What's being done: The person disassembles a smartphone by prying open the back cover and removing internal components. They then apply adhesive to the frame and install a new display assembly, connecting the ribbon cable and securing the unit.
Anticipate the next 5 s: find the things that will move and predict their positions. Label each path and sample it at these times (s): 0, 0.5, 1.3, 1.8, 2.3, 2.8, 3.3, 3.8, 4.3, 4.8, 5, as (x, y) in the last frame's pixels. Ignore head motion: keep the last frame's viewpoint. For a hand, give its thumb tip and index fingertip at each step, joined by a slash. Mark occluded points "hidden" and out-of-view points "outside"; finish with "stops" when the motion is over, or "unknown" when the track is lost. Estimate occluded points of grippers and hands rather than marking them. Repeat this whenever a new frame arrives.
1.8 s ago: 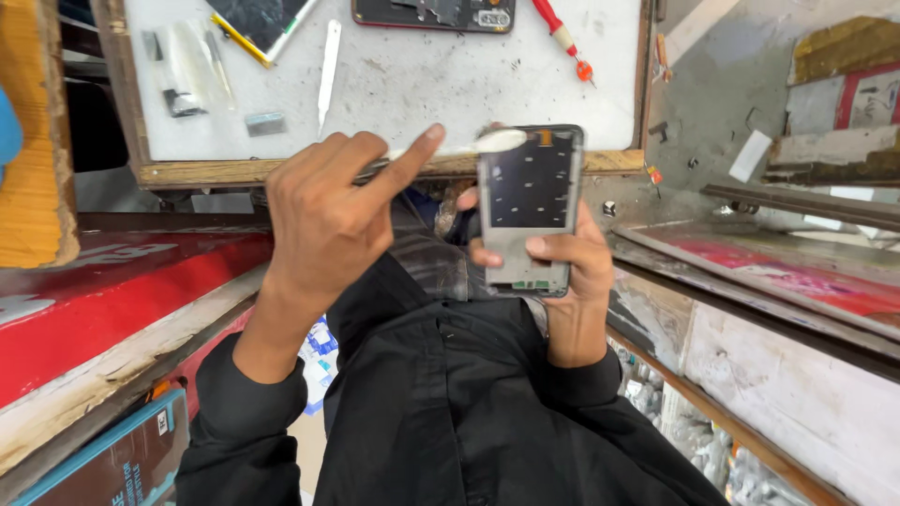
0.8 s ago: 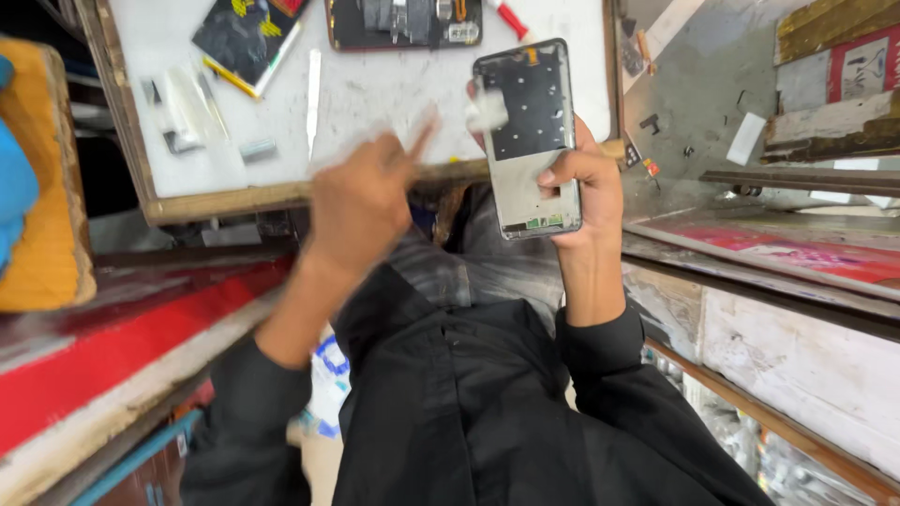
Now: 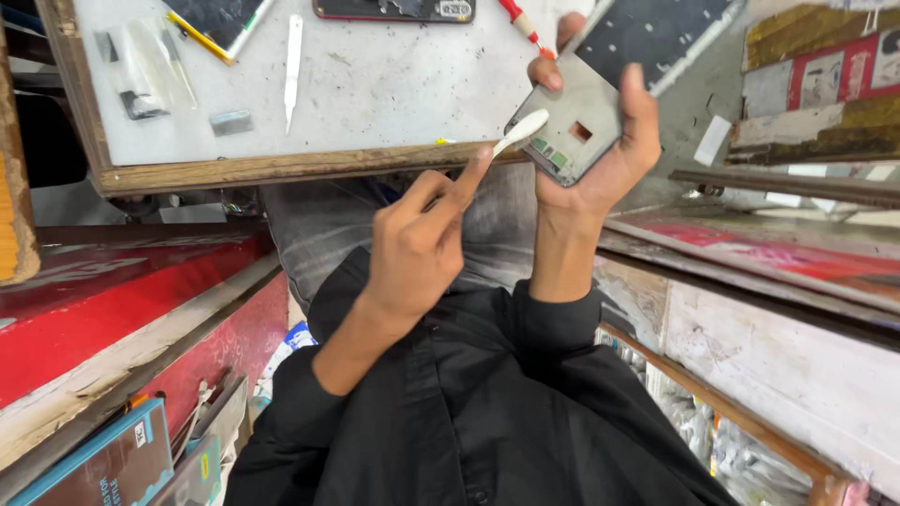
smartphone mid-frame: (619, 82) (626, 83) (644, 86) (605, 53) (572, 59) (575, 64) (591, 66) (594, 63) (623, 58) (610, 56) (608, 68)
white toothbrush: (471, 169) (492, 219) (515, 215) (582, 133) (596, 109) (552, 145) (522, 187) (499, 181) (435, 149) (316, 90) (255, 60)
left hand: (436, 223)/(458, 179) (466, 218)/(506, 179) (504, 232)/(543, 178) (537, 197)/(577, 138) (515, 140)/(591, 59) (499, 163)/(557, 65) (472, 208)/(518, 134) (462, 202)/(498, 128) (417, 177)/(450, 112) outside outside
right hand: (634, 82)/(626, 23) (639, 100)/(641, 25) (731, 115)/(660, 20) (666, 117)/(614, 28) (640, 104)/(601, 13) (652, 69)/outside (673, 72)/outside (671, 66)/outside (699, 60)/outside (683, 57)/outside (625, 63)/outside

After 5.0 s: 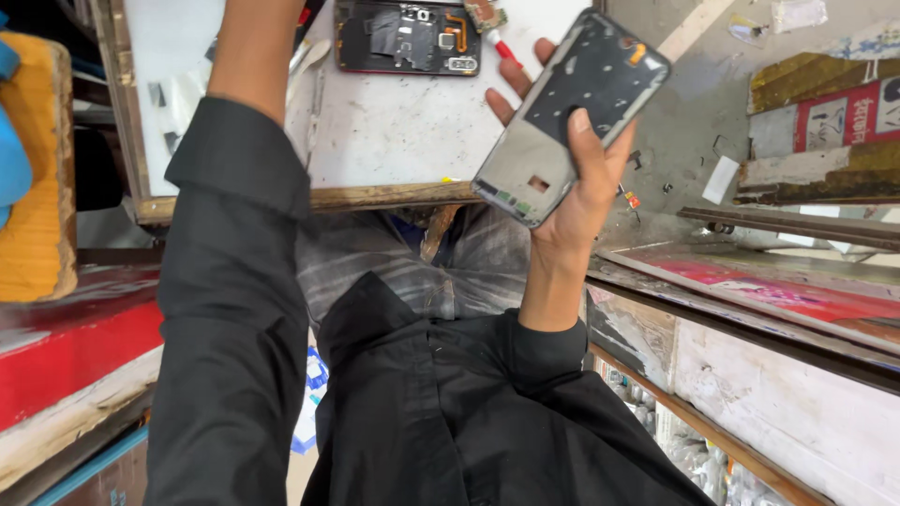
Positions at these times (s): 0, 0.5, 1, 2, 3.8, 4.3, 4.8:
smartphone mid-frame: (571, 119) (514, 140) (507, 153) (550, 146) (548, 139) (494, 140) (485, 145)
small clear spray bottle: hidden (450, 123) (424, 176) (442, 301) hidden hidden hidden
left hand: (350, 19)/outside (466, 154)/(460, 66) (451, 196)/(443, 116) (472, 304)/(453, 249) unknown
right hand: (582, 117)/(596, 51) (512, 126)/(544, 71) (501, 143)/(528, 86) (641, 136)/(569, 72) (632, 116)/(588, 51) (569, 113)/(524, 55) (560, 115)/(504, 58)

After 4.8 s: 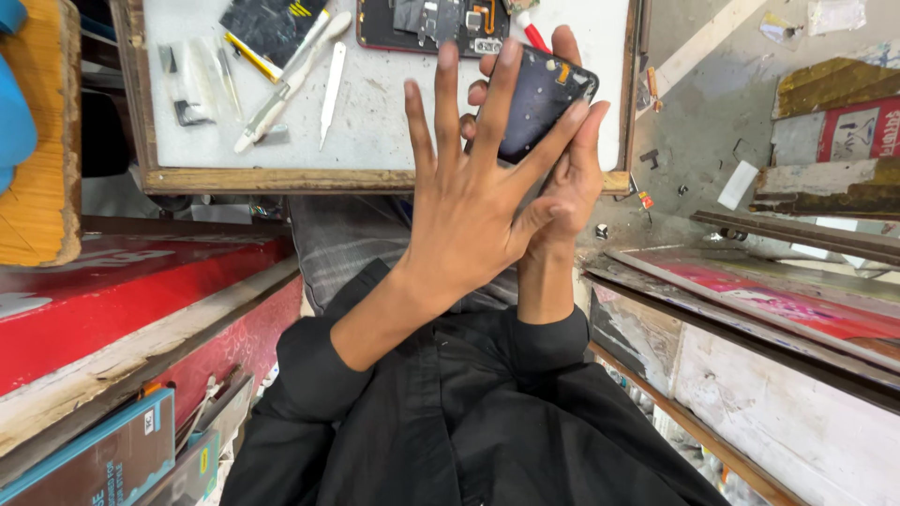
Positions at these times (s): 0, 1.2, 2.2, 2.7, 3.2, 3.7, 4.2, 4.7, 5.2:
smartphone mid-frame: (527, 129) (536, 137) (488, 183) (498, 167) (500, 169) (498, 173) (496, 163) (523, 106) (507, 111)
small cleaning wipe: hidden hidden (472, 118) (483, 114) (460, 163) (446, 200) (425, 229) (462, 169) (478, 184)
right hand: (613, 104)/(559, 37) (622, 91)/(554, 42) (502, 135)/(502, 103) (511, 135)/(510, 109) (517, 137)/(508, 115) (515, 137)/(512, 113) (526, 113)/(508, 80) (574, 43)/(533, 28) (561, 58)/(516, 45)

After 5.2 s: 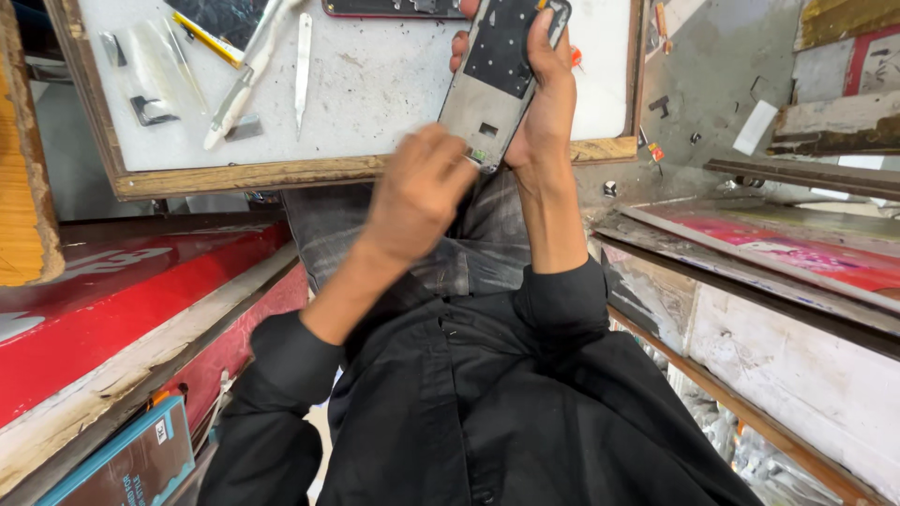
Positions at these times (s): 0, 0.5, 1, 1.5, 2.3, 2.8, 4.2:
smartphone mid-frame: (499, 77) (505, 84) (511, 99) (523, 92) (521, 85) (527, 88) (539, 79)
small cleaning wipe: (471, 162) (444, 146) (414, 146) (455, 146) (500, 176) (476, 164) (600, 76)
left hand: (463, 172)/(468, 160) (456, 166)/(464, 151) (405, 141)/(418, 129) (445, 146)/(440, 139) (475, 169)/(487, 153) (467, 172)/(472, 159) (590, 88)/(580, 82)
right hand: (557, 11)/outside (557, 11)/(512, 2) (563, 25)/(520, 14) (578, 18)/(528, 4) (584, 20)/(527, 8) (594, 20)/outside (635, 61)/(591, 12)

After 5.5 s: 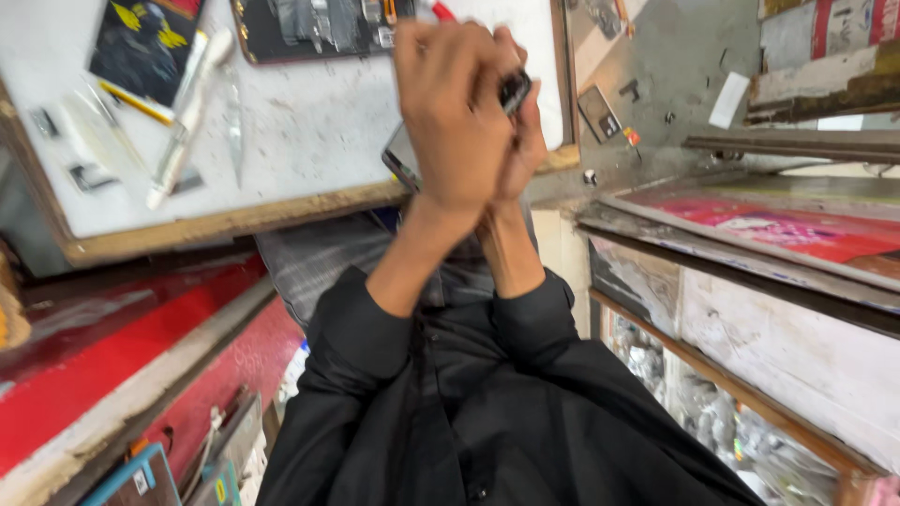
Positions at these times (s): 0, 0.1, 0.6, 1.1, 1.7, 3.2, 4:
smartphone mid-frame: (457, 110) (455, 108) (462, 106) (464, 123) (464, 126) (432, 128) (510, 42)
small cleaning wipe: hidden hidden (481, 114) hidden hidden outside hidden
left hand: (523, 62)/(513, 72) (519, 60)/(508, 68) (475, 124)/(471, 115) (494, 114)/(489, 100) (365, 193)/(376, 189) (356, 37)/outside (380, 163)/(395, 135)
right hand: (550, 82)/(508, 41) (542, 87)/(500, 42) (546, 69)/(498, 21) (530, 76)/(482, 41) (542, 63)/(487, 24) (523, 53)/(425, 33) outside

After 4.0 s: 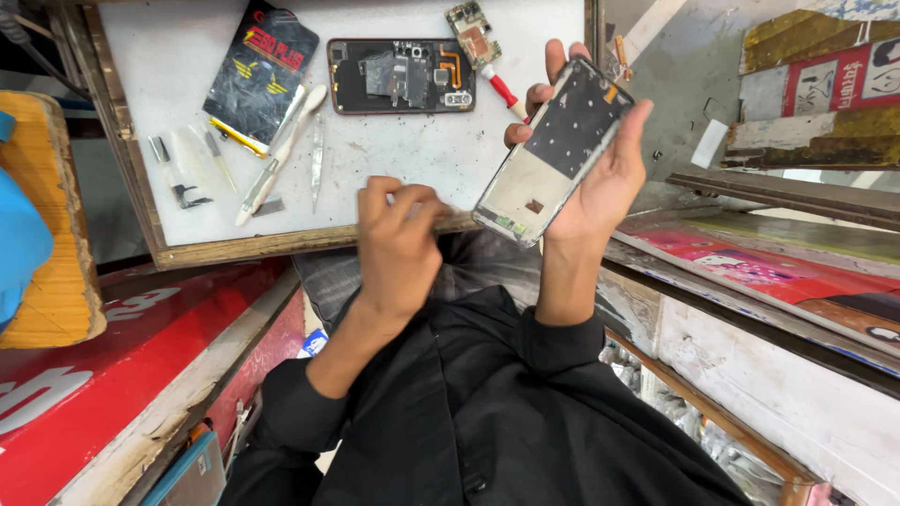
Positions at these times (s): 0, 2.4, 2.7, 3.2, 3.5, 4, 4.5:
smartphone mid-frame: (554, 152) (661, 317) (591, 238) (560, 240) (571, 222) (515, 195) (539, 200)
phone motherboard: (474, 34) (474, 34) (477, 36) (465, 45) (462, 48) (511, 129) (492, 195)
left hand: (440, 235)/(457, 217) (405, 3)/outside (469, 51)/(467, 18) (462, 52)/(457, 24) (457, 67)/(457, 20) (502, 174)/(487, 103) (435, 202)/(512, 183)
right hand: (654, 98)/(575, 45) (689, 317)/(633, 251) (641, 176)/(544, 158) (686, 236)/(540, 148) (624, 187)/(516, 142) (544, 166)/(562, 112) (556, 186)/(558, 153)

